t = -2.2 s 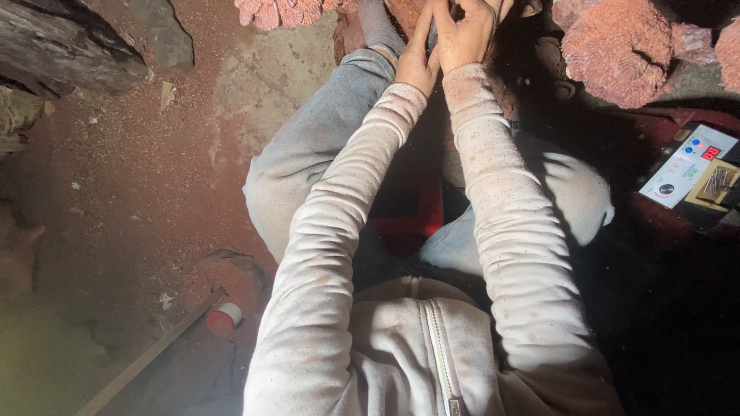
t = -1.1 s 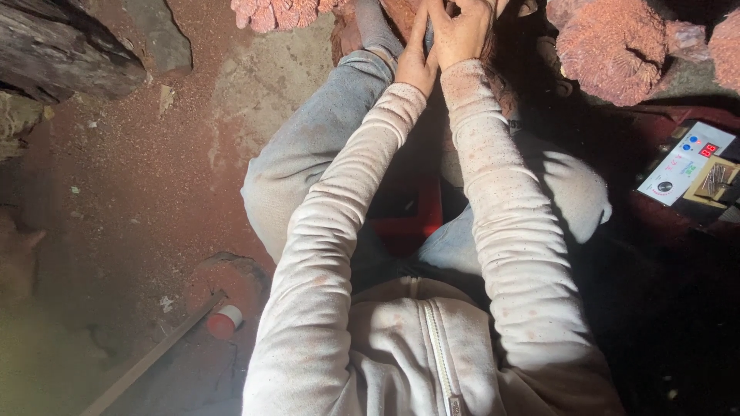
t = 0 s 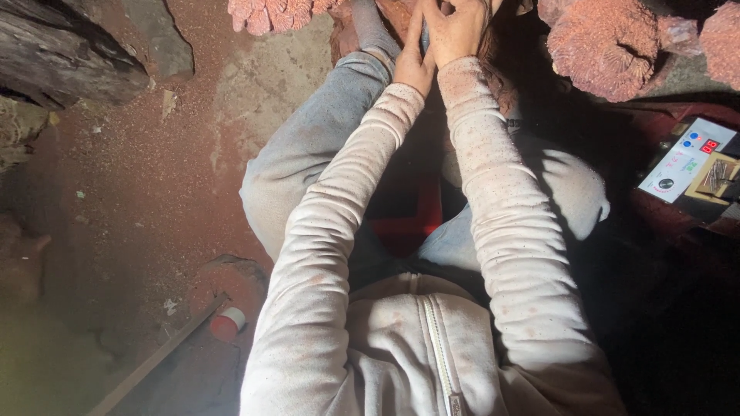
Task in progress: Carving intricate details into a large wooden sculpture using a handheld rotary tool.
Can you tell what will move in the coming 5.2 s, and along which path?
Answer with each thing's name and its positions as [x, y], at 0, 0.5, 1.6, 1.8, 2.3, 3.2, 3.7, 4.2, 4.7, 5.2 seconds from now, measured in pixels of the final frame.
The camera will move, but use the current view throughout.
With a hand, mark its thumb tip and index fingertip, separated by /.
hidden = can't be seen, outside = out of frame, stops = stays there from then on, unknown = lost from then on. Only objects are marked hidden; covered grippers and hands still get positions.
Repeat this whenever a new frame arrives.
handheld rotary carving tool: [425, 36] [426, 37] [422, 40] [419, 42] [413, 49] [497, 27] [490, 27] [479, 33] stops
left hand: [436, 47]/[418, 6] [437, 47]/[418, 6] [433, 54]/[414, 13] [432, 57]/[412, 15] [424, 68]/[405, 27] [482, 68]/[489, 12] [480, 66]/[483, 11] [469, 69]/[474, 17] [475, 66]/[478, 15] [482, 63]/[479, 13]
right hand: outside/[438, 9] outside/[439, 11] outside/[434, 23] [412, 6]/[428, 29] [406, 13]/[408, 26] outside outside outside outside outside

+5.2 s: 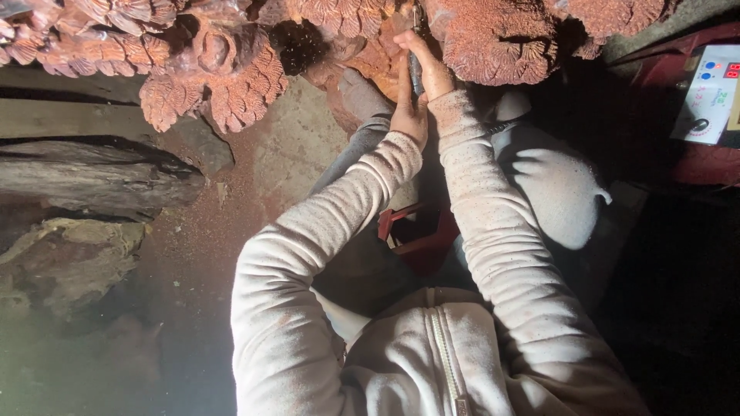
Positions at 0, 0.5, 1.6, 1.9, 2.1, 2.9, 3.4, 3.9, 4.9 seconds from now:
handheld rotary carving tool: [416, 72] [414, 70] [414, 67] [414, 63] [417, 62] [410, 56] [420, 47] [416, 42] [424, 44]
left hand: [426, 94]/[405, 57] [423, 97]/[404, 58] [421, 95]/[401, 58] [421, 93]/[402, 53] [424, 90]/[406, 50] [415, 87]/[393, 42] [420, 74]/[404, 34] [419, 68]/[401, 31] [430, 65]/[414, 27]
right hand: [413, 39]/[393, 38] [413, 37]/[394, 40] [406, 34]/[388, 38] [410, 31]/[401, 23] [409, 23]/[408, 13] [407, 19]/[399, 7] [431, 8]/[419, 3] [428, 7]/outside [428, 11]/[408, 12]

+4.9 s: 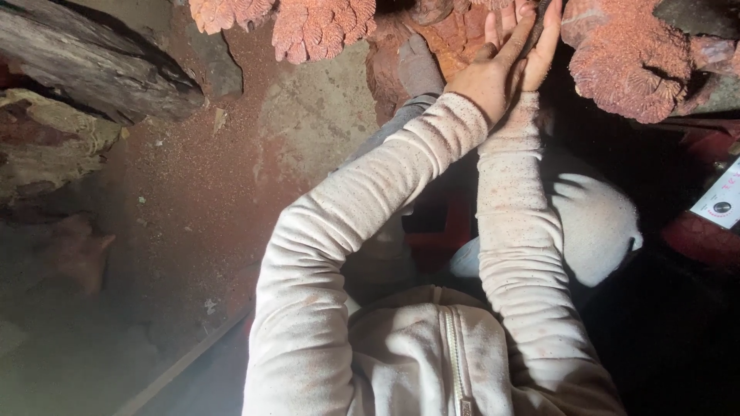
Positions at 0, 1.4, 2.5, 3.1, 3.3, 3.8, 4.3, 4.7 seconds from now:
handheld rotary carving tool: [531, 40] [521, 44] [502, 60] [527, 117] [574, 156] [667, 139] [663, 124] [659, 121]
left hand: [523, 66]/[528, 18] [507, 69]/[518, 24] [493, 87]/[494, 38] [536, 121]/[529, 67] [596, 166]/[588, 95] [683, 162]/[662, 75] [702, 150]/[671, 65] [692, 142]/[656, 71]
right hand: [556, 7]/outside [557, 14]/[534, 1] [523, 27]/[503, 17] [572, 63]/[525, 78] [592, 86]/[555, 95] [694, 63]/[668, 86] [697, 46]/[666, 66] [693, 51]/[661, 72]

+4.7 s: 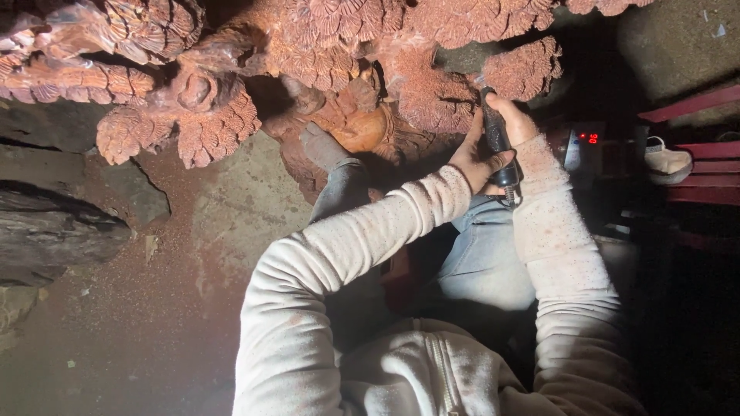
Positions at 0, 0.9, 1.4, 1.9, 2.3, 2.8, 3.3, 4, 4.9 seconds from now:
left hand: [516, 150]/[478, 109] [516, 146]/[477, 111] [526, 148]/[486, 106] [523, 151]/[486, 109] [512, 162]/[484, 109] [521, 162]/[487, 113] [496, 164]/[485, 107] [491, 155]/[481, 113] [496, 148]/[483, 114]

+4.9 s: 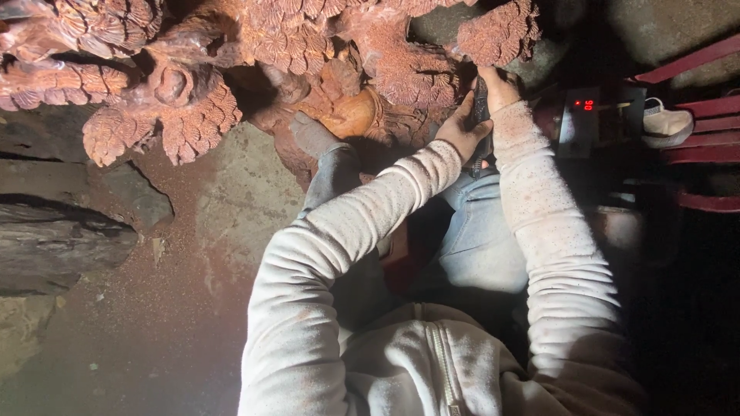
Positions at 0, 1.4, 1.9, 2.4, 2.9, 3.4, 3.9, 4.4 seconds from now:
handheld rotary carving tool: [481, 113] [476, 115] [464, 115] [465, 112] stops
left hand: [488, 128]/[472, 93] [480, 133]/[467, 95] [469, 130]/[458, 101] [469, 132]/[458, 93] [469, 133]/[458, 93] [471, 124]/[458, 95] [471, 124]/[462, 95] [475, 130]/[464, 100]
right hand: [483, 65]/[477, 80] [478, 70]/[488, 83] [467, 78]/[474, 86] [469, 69]/[495, 79] [467, 72]/[486, 79] [466, 68]/[474, 82] [465, 70]/[469, 90] [467, 74]/[472, 90]

